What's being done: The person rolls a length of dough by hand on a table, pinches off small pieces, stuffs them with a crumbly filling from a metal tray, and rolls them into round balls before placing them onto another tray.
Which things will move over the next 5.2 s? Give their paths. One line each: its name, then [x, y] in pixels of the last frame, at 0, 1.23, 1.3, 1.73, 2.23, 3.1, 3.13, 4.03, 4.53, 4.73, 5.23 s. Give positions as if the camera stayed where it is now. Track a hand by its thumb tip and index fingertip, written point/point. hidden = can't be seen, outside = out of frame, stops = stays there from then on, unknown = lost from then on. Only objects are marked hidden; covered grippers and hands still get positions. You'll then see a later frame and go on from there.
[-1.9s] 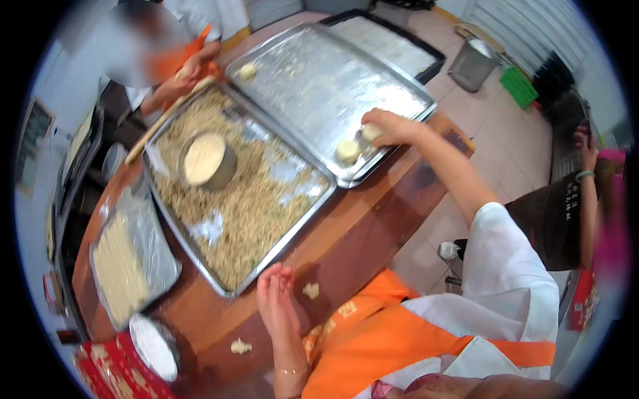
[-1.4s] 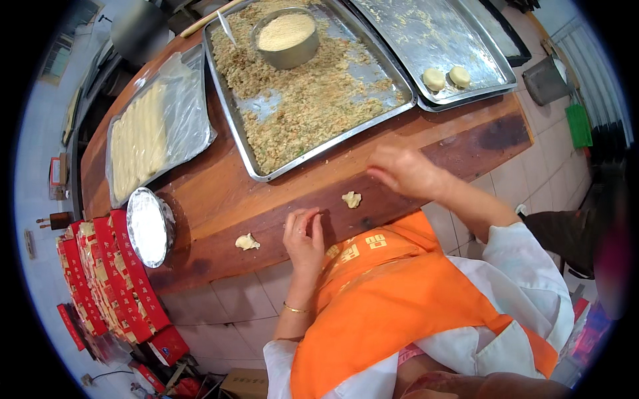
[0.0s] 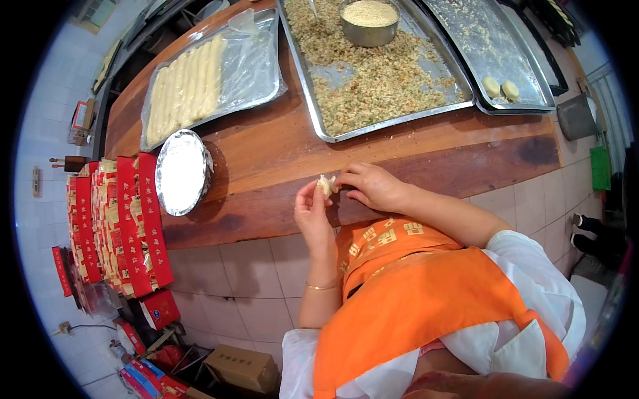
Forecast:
small dough scrap: [334, 186] [324, 198] [321, 193] [446, 160] [454, 166] stops
clear plastic sheet: [212, 78] [212, 78] [212, 78] [212, 78] [212, 78] [174, 76] [176, 76] [210, 75] stops
long dough log: hidden hidden hidden hidden hidden [214, 87] [213, 86] outside [321, 43] [318, 66] [325, 186]
left hand: [320, 188]/[317, 181] [319, 202]/[312, 190] [317, 204]/[310, 192] [407, 205]/[414, 174] [270, 98]/[265, 93] [117, 98]/[119, 102] [115, 99]/[118, 103] [157, 42]/[138, 45] outside outside [249, 206]/[236, 197]
right hand: [350, 194]/[342, 184] [327, 200]/[323, 191] [326, 198]/[320, 188] [443, 168]/[441, 152] [341, 97]/[335, 88] [217, 114]/[214, 115] [216, 114]/[213, 115] outside outside [334, 192]/[314, 152] [400, 176]/[394, 159]

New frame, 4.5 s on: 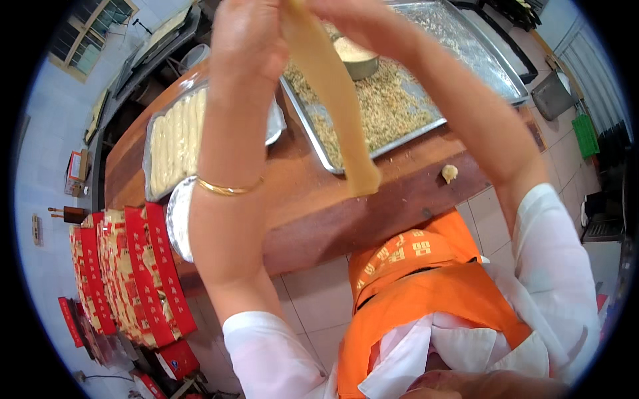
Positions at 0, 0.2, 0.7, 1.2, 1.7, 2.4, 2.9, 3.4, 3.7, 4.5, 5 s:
long dough log: [332, 85] [332, 99] [333, 214] [344, 217] [342, 216] [343, 229] [370, 210] [372, 208] [371, 232] [370, 202] [397, 199]
left hand: outside outside [268, 244]/[253, 237] [394, 208]/[389, 183] [369, 176]/[359, 154] [374, 232]/[366, 204] [353, 201]/[342, 189] [360, 197]/[353, 168] [348, 251]/[335, 222] [300, 235]/[291, 218] [449, 188]/[447, 173]
right hand: [286, 21]/[268, 4] [356, 214]/[331, 182] [403, 193]/[395, 180] [444, 179]/[440, 170] [376, 176]/[379, 146] [404, 228]/[396, 201] [429, 179]/[428, 158] [399, 186]/[403, 149] [426, 214]/[425, 176] [449, 192]/[448, 176] [457, 190]/[457, 167]

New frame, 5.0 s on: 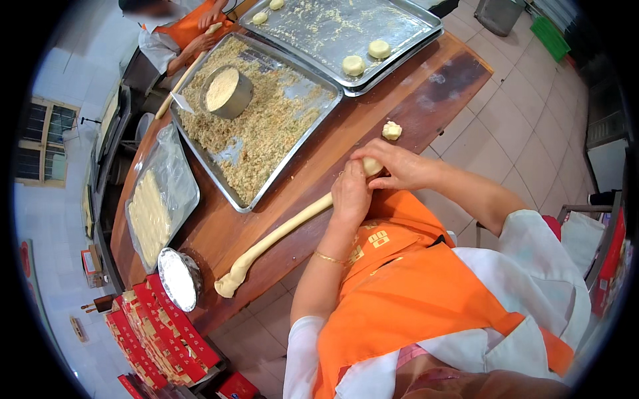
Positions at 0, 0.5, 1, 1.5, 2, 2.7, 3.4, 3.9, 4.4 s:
small dough scrap: [391, 131] [391, 131] [391, 131] [391, 131] [391, 131] [391, 131] [391, 131] [379, 133] [358, 153]
long dough log: [298, 219] [306, 213] [276, 231] [290, 228] [276, 232] [290, 229] [282, 224] stops
pale rounded dough portion: hidden hidden hidden hidden hidden [380, 173] [362, 162] [348, 153] [348, 153]
left hand: [371, 175]/[361, 161] [382, 167]/[372, 161] [289, 217]/[271, 199] [228, 293]/[220, 278] [356, 186]/[347, 167] [369, 184]/[363, 183] [355, 152]/[355, 147] [360, 174]/[338, 157] [355, 155]/[355, 149]
right hand: [371, 179]/[360, 156] [384, 155]/[373, 136] [384, 163]/[363, 152] [372, 171]/[357, 161] [365, 182]/[360, 166] [374, 179]/[374, 174] [374, 152]/[373, 136] [380, 137]/[377, 131] [364, 152]/[359, 149]

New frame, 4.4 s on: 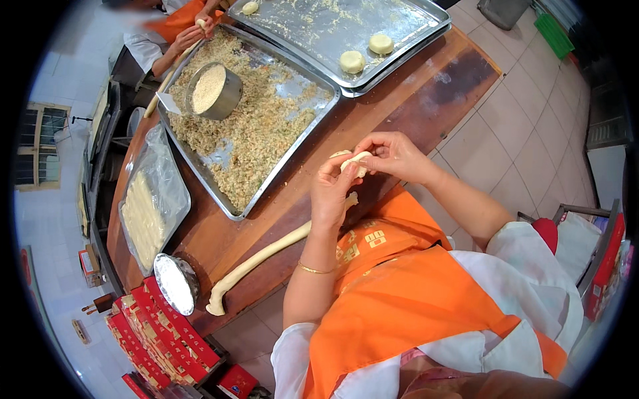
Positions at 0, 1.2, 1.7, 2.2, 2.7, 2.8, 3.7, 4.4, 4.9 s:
small dough scrap: [356, 163] [354, 146] [395, 137] [396, 144] stops
pale rounded dough portion: [339, 156] [339, 156] [339, 156] [339, 156] [351, 166] [353, 167] [352, 163] [283, 201] [255, 201]
left hand: [353, 163]/[353, 155] [343, 160]/[342, 151] [342, 155]/[337, 149] [345, 135]/[346, 117] [382, 143]/[379, 107] [375, 134]/[372, 103] [354, 133]/[357, 112] [275, 197]/[278, 181] [251, 194]/[252, 182]
right hand: [363, 161]/[358, 157] [352, 152]/[347, 142] [395, 141]/[392, 134] [397, 140]/[392, 123] [410, 119]/[406, 108] [399, 119]/[395, 110] [401, 141]/[398, 122] [296, 129]/[277, 110] [266, 143]/[263, 133]

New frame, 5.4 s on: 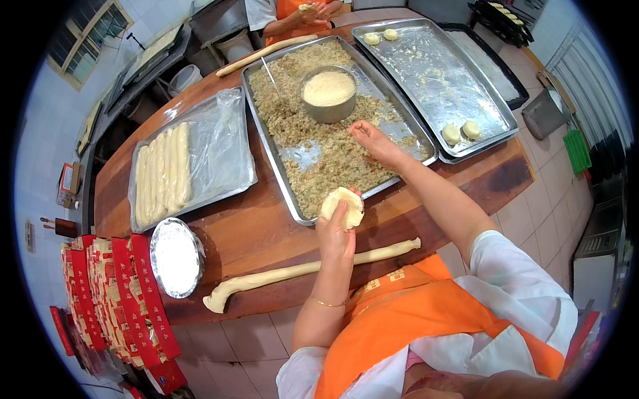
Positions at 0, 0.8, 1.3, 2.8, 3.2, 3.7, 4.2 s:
pale rounded dough portion: [341, 207] [338, 205] [341, 180] [345, 174] [351, 169] [356, 165] [357, 175]
clump of crumbly filling: hidden [372, 141] [359, 139] [346, 173] [352, 170] hidden hidden
left hand: [344, 200]/[343, 189] [338, 198]/[338, 187] [334, 173]/[338, 167] [318, 157]/[332, 155] [328, 158]/[342, 148] [335, 159]/[347, 148] [341, 158]/[350, 153]
right hand: [352, 129]/[350, 139] [374, 114]/[362, 128] [355, 131]/[349, 137] [344, 171]/[333, 142] [350, 168]/[335, 141] [358, 173]/[337, 146] [358, 176]/[338, 151]

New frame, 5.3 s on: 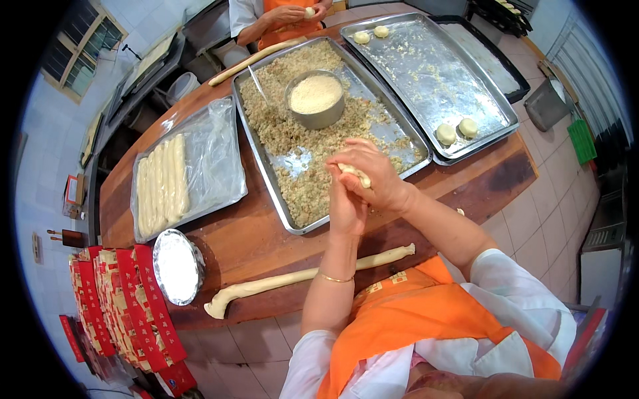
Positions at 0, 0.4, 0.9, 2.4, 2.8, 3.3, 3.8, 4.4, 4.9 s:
pale rounded dough portion: [352, 177] [360, 176] [362, 182] [365, 195] [367, 198] [371, 201] stops
left hand: [328, 170]/[350, 154] [331, 168]/[353, 156] [334, 177]/[360, 159] [334, 198]/[370, 182] [350, 201]/[376, 185] [348, 206]/[370, 180] [355, 207]/[366, 179] [363, 213]/[363, 178] [363, 211]/[367, 185]
right hand: [340, 193]/[330, 156] [344, 177]/[331, 167] [355, 170]/[334, 170] [361, 190]/[330, 191] [370, 179]/[338, 193] [374, 168]/[338, 195] [372, 174]/[334, 200] [376, 170]/[337, 201] [378, 166]/[339, 205]

